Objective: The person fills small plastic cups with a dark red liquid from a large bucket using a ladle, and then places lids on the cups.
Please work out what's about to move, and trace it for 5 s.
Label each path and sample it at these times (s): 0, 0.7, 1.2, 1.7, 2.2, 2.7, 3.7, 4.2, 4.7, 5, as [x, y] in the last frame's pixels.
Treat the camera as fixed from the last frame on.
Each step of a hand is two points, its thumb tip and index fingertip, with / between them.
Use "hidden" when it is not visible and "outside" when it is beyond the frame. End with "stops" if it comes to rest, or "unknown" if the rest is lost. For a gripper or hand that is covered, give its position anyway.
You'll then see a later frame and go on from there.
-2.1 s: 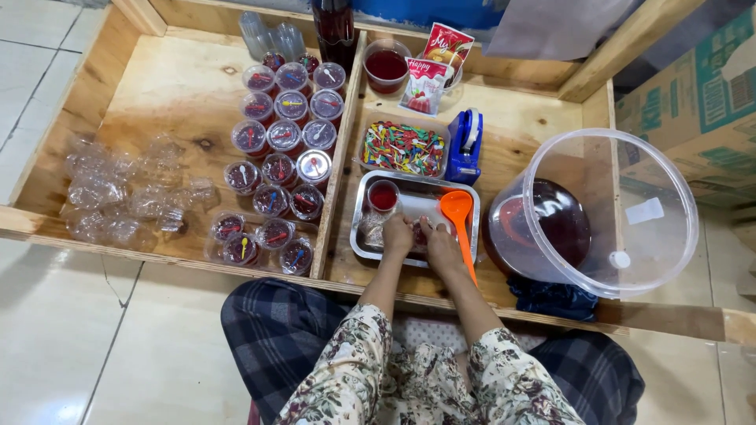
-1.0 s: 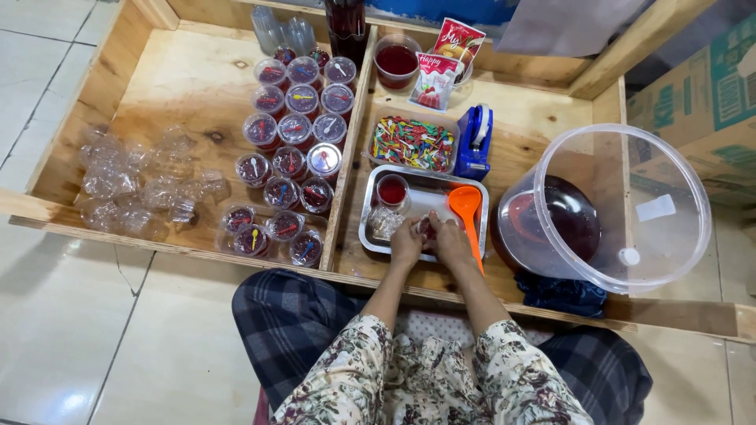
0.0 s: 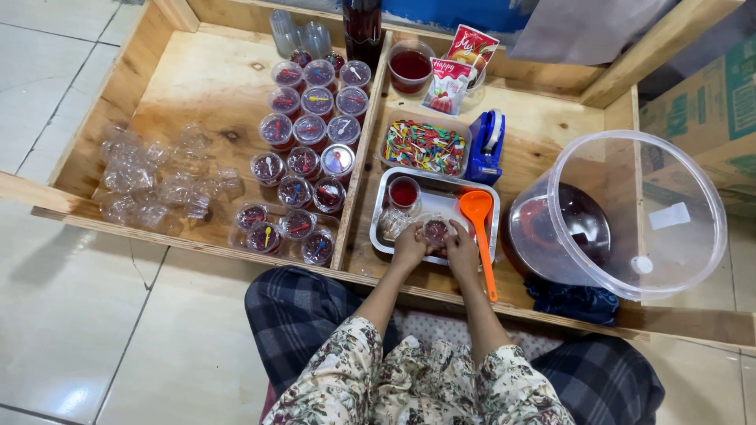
tiny green plastic spoon: hidden hidden hidden hidden hidden [439, 163] [437, 208] [436, 229] stops
left hand: [428, 239]/[426, 225] [430, 221]/[436, 211] [427, 189]/[430, 169] [425, 192]/[430, 172] [421, 194]/[429, 173] [420, 201]/[429, 176] [420, 238]/[423, 221] [427, 235]/[421, 222] stops
right hand: [446, 235]/[449, 220] [443, 205]/[439, 194] [432, 183]/[430, 172] [434, 187]/[428, 168] [433, 172]/[425, 168] [439, 164]/[437, 160] [437, 233]/[430, 228] [442, 227]/[442, 217] stops

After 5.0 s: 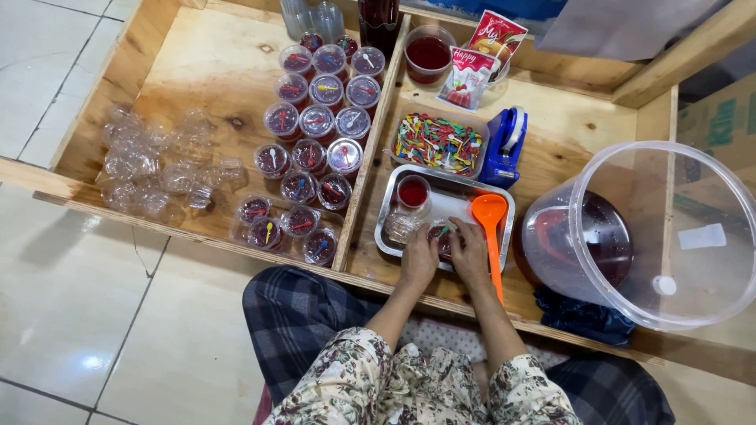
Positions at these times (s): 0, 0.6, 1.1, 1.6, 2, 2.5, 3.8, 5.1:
small lidded cup of red liquid: [443, 240] [443, 240] [450, 243] [441, 230] [346, 220] [258, 216] [249, 211] [251, 208]
tiny green plastic spoon: [443, 233] [441, 229] [448, 231] [440, 219] [341, 209] [246, 205] stops
left hand: [436, 240]/[429, 224] [435, 243]/[429, 226] [438, 242]/[435, 226] [426, 236]/[425, 217] [335, 229]/[333, 214] [252, 225]/[241, 214] [242, 217]/[231, 217] [249, 221]/[231, 216]
right hand: [451, 234]/[450, 219] [451, 234]/[450, 221] [457, 239]/[457, 226] [452, 228]/[453, 215] [353, 216]/[349, 201] [258, 223]/[252, 195] [255, 200]/[249, 192] [252, 203]/[243, 205]

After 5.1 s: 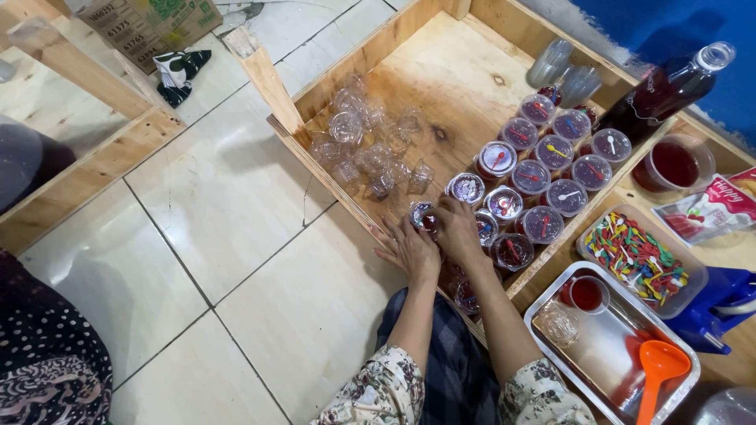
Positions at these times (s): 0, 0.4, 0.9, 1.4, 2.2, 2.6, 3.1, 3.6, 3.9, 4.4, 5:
small clear cup with hinged lid: [558, 325] [558, 325] [558, 325] [558, 323] [588, 345] [612, 369] [637, 386] [627, 386] [601, 375] [621, 367] [650, 373]
orange plastic ladle: [656, 380] [656, 380] [656, 380] [656, 380] [656, 380] [656, 380] [656, 380] [656, 380] [656, 380] [653, 378] outside
left hand: [422, 230]/[406, 216] [423, 226]/[404, 214] [441, 229]/[422, 209] [557, 327]/[570, 316] [548, 343]/[567, 334] [549, 333]/[562, 328] [657, 388]/[634, 361] [638, 360]/[624, 354] [624, 366]/[607, 367] [641, 351]/[625, 352] [677, 359]/[656, 357]
right hand: [435, 217]/[426, 215] [442, 218]/[431, 211] [497, 261]/[489, 251] [582, 333]/[590, 319] [620, 374]/[617, 361] [634, 389]/[630, 378] [614, 410]/[617, 405] [625, 424]/[636, 410] outside/[650, 415] outside outside

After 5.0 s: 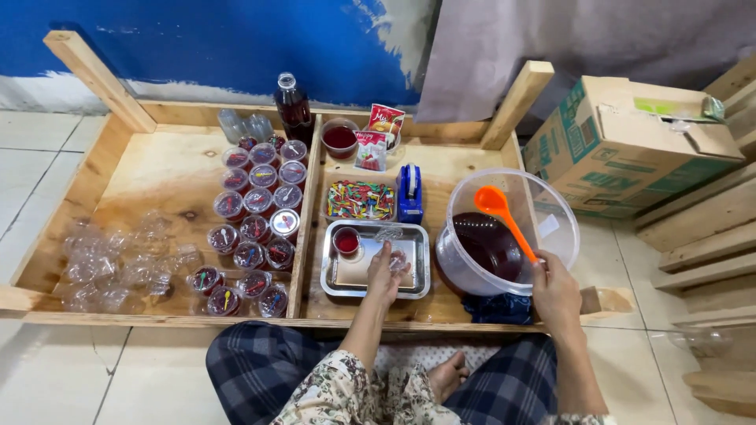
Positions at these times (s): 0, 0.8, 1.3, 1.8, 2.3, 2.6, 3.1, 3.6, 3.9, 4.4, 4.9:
small clear cup with hinged lid: [396, 259] [406, 264] [416, 275] [417, 273] [407, 273] [413, 277] [405, 273] [412, 276] stops
orange plastic ladle: [506, 217] [495, 229] [471, 251] [483, 261] [482, 228] [498, 255] [467, 235] [473, 258] [464, 241] [483, 230] [478, 262]
left hand: [386, 241]/[388, 248] [396, 240]/[399, 254] [411, 249]/[410, 262] [410, 248]/[413, 262] [403, 247]/[401, 261] [407, 250]/[409, 263] [398, 249]/[401, 259] [409, 254]/[407, 262] [406, 255]/[403, 262] [412, 258]/[408, 266] [410, 260]/[408, 266]
right hand: [538, 264]/[535, 253] [507, 235]/[506, 236] [491, 249]/[487, 248] [498, 260]/[496, 262] [498, 230]/[497, 232] [513, 249]/[511, 254] [487, 238]/[483, 239] [489, 259]/[483, 259] [485, 242]/[479, 243] [498, 244]/[497, 244] [491, 263]/[489, 261]

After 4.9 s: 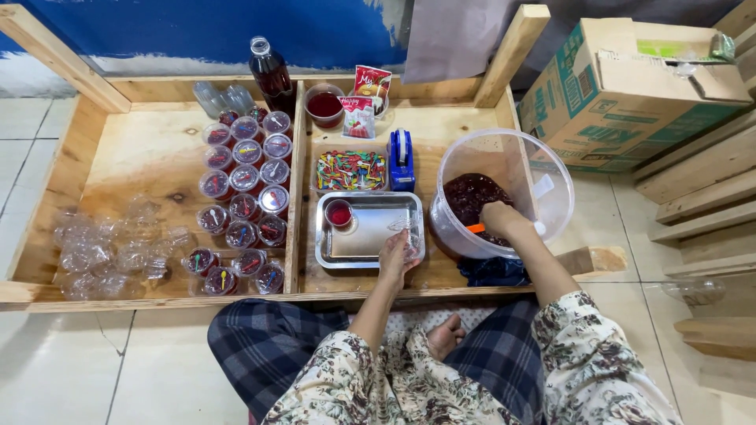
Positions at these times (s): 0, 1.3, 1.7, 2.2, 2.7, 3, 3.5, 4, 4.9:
small clear cup with hinged lid: [408, 248] [410, 245] [418, 233] [417, 225] [416, 224] [416, 222] [413, 232] [414, 236] [404, 231]
orange plastic ladle: [475, 228] [490, 196] [508, 204] [467, 220] [451, 220] [505, 194] [477, 224] [507, 213] [442, 222]
left hand: [405, 229]/[405, 235] [404, 225]/[407, 232] [409, 214]/[418, 217] [403, 205]/[415, 204] [402, 207]/[411, 206] [400, 210]/[409, 209] [408, 213]/[405, 215] [406, 212]/[410, 221] [391, 205]/[398, 216]
right hand: [489, 227]/[486, 225] [525, 196]/[519, 187] [570, 213]/[565, 198] [520, 235]/[511, 216] [502, 252]/[492, 238] [559, 228]/[552, 216] [490, 215]/[483, 214] [573, 212]/[563, 202] [489, 228]/[476, 214]

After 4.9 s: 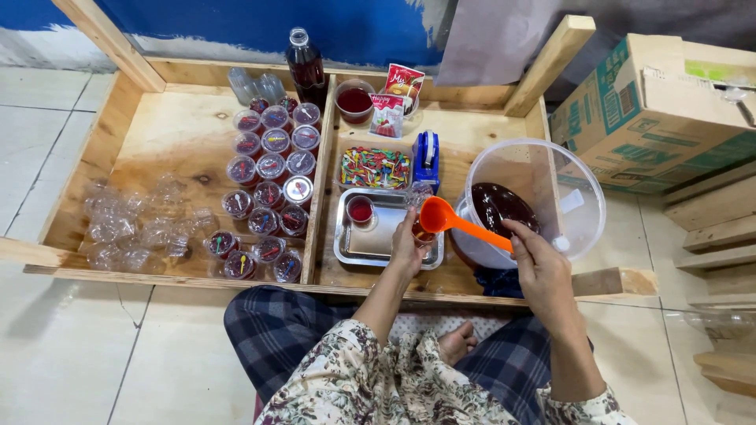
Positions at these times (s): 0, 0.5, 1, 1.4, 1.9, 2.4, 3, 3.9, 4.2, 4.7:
small clear cup with hinged lid: [423, 233] [422, 230] [420, 231] [420, 233] [420, 235] [424, 236] [416, 233] [396, 240] stops
orange plastic ladle: [467, 227] [455, 227] [468, 222] [510, 213] [496, 230] [524, 213] [445, 229] [433, 232] [416, 231] [416, 231]
left hand: [412, 206]/[418, 218] [408, 205]/[414, 217] [407, 208]/[414, 219] [407, 209]/[412, 221] [406, 211]/[413, 222] [410, 213]/[421, 222] [400, 212]/[412, 217] [382, 218]/[390, 223] [381, 225]/[393, 228] [391, 226]/[392, 227]
right hand: [514, 238]/[502, 222] [499, 259]/[489, 243] [531, 255]/[524, 243] [548, 227]/[543, 212] [535, 230]/[526, 215] [607, 227]/[596, 218] [498, 265]/[490, 247] [456, 261]/[453, 249] [424, 243]/[424, 224] [411, 247]/[400, 240]

